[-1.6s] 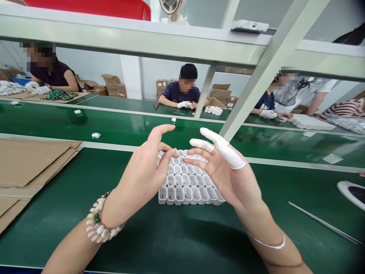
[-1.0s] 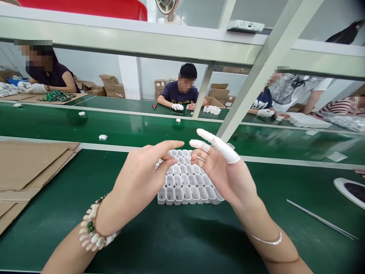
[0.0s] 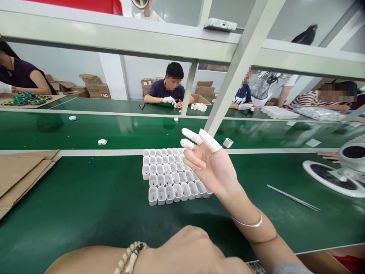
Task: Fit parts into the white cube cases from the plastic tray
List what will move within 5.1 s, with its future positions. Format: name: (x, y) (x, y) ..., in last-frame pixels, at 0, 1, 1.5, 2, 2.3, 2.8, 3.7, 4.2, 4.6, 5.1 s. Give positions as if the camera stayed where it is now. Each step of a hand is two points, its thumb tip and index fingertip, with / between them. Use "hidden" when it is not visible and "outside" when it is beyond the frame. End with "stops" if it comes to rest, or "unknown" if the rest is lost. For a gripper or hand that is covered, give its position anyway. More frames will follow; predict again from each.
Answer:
white cube case: (146, 172) (146, 172) (146, 172) (146, 172) (146, 172) (146, 172) (143, 173) (137, 166) (126, 155) (133, 158)
white-topped circuit board part: (102, 142) (102, 142) (102, 142) (102, 142) (102, 142) (102, 142) (102, 142) (139, 144) (137, 135) (156, 159)
left hand: outside (189, 174)/(180, 178) (191, 179)/(182, 182) (223, 244)/(234, 250) (210, 201)/(232, 182) (226, 241)/(228, 219) (141, 182)/(146, 172) unknown
right hand: (198, 129)/(187, 133) (189, 136)/(172, 142) (191, 134)/(172, 140) (194, 133)/(180, 138) (193, 131)/(180, 139) (274, 109)/(217, 119) (159, 147)/(158, 138) (160, 146)/(164, 142) (158, 147)/(160, 127) (154, 170)/(153, 145)

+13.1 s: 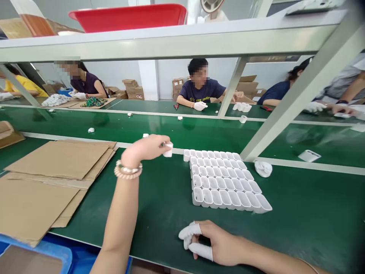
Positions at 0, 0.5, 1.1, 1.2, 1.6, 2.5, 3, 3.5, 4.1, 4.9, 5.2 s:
white cube case: (168, 149) (78, 147) (83, 153) (87, 154) (129, 162) (197, 165) (196, 167) (198, 165) (203, 154) (213, 149) (215, 148)
white-topped circuit board part: (145, 135) (145, 135) (154, 138) (154, 138) (154, 126) hidden hidden hidden hidden hidden hidden
left hand: (170, 148)/(167, 151) (90, 152)/(74, 133) (95, 161)/(89, 139) (100, 163)/(97, 140) (134, 172)/(142, 150) (190, 170)/(203, 155) (188, 171)/(205, 156) (192, 170)/(204, 155) (206, 162)/(209, 142) (215, 159)/(221, 139) (212, 160)/(217, 138)
right hand: (191, 254)/(179, 245) (163, 140)/(158, 137) (160, 142)/(158, 139) (159, 143)/(159, 139) (180, 143)/(178, 125) (218, 179)/(216, 160) (213, 180)/(209, 160) (213, 178)/(214, 145) (211, 180)/(216, 146) (208, 182)/(207, 145) (214, 178)/(226, 133)

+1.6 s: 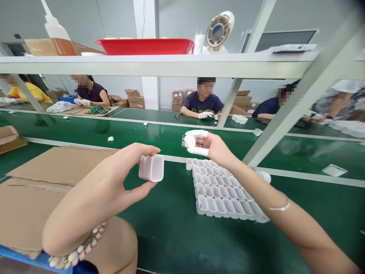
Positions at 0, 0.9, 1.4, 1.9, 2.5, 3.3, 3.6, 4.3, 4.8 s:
white cube case: (151, 168) (210, 172) (208, 174) (209, 172) (214, 162) (222, 158) (224, 157) (228, 162) (196, 168)
white-topped circuit board part: (189, 141) hidden (310, 178) hidden hidden hidden hidden hidden (250, 170)
left hand: (152, 177)/(160, 158) (201, 177)/(213, 163) (199, 177)/(214, 164) (202, 177)/(213, 163) (216, 169)/(217, 152) (223, 167)/(228, 149) (220, 168)/(225, 149) (224, 175)/(229, 155) (194, 174)/(193, 161)
right hand: (188, 152)/(185, 135) (225, 186)/(225, 168) (221, 186)/(218, 168) (221, 185)/(222, 155) (219, 186)/(224, 155) (217, 188)/(216, 155) (222, 184)/(233, 145) (217, 184)/(214, 164) (201, 178)/(199, 175)

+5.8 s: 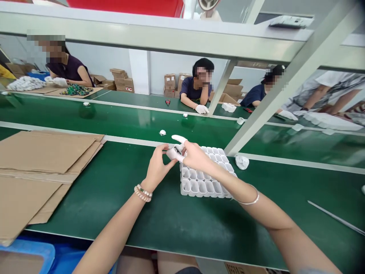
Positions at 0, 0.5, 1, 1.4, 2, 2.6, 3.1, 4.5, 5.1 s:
white cube case: (174, 153) (191, 139) (226, 143) (301, 151) stops
white cube case: hidden (175, 149) (171, 149) (181, 159) (195, 189) (194, 188) (195, 190) (241, 178) (200, 148)
white-topped circuit board part: (163, 132) (163, 132) (170, 130) (216, 171) (205, 192) (201, 191) (198, 190) (186, 180) (175, 148)
left hand: (175, 159)/(169, 147) (176, 156)/(177, 152) (176, 154)/(173, 145) (178, 158)/(179, 151) (184, 186)/(186, 185) (184, 184)/(185, 185) (185, 189)/(187, 186) (174, 179)/(172, 177) (164, 154)/(157, 146)
right hand: (176, 153)/(173, 135) (185, 137)/(185, 129) (176, 136)/(174, 131) (203, 173)/(203, 160) (199, 197)/(201, 184) (197, 200)/(197, 183) (194, 204)/(199, 190) (181, 231)/(177, 204) (183, 260)/(170, 238)

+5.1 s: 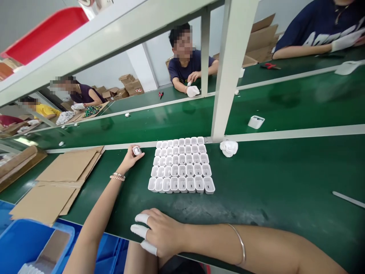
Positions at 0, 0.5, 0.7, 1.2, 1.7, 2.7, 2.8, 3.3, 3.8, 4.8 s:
white cube case: (137, 151) (152, 134) (150, 140) (150, 140) (150, 140) (150, 140) (150, 140) (150, 140) (150, 140) hidden
left hand: (144, 154)/(139, 148) (156, 140)/(151, 131) (149, 147)/(145, 140) (147, 152)/(147, 148) (148, 153)/(155, 146) (151, 155)/(158, 147) (151, 155)/(158, 147) (150, 155)/(157, 146) (149, 152)/(154, 151) (151, 153)/(155, 155)
right hand: (139, 247)/(132, 229) (139, 218)/(140, 215) (140, 214)/(146, 219) (141, 211)/(148, 215) (141, 211)/(146, 210) (143, 213)/(147, 210) (143, 212)/(147, 210) (142, 215)/(148, 215) (143, 215)/(147, 215) (148, 213)/(143, 200)

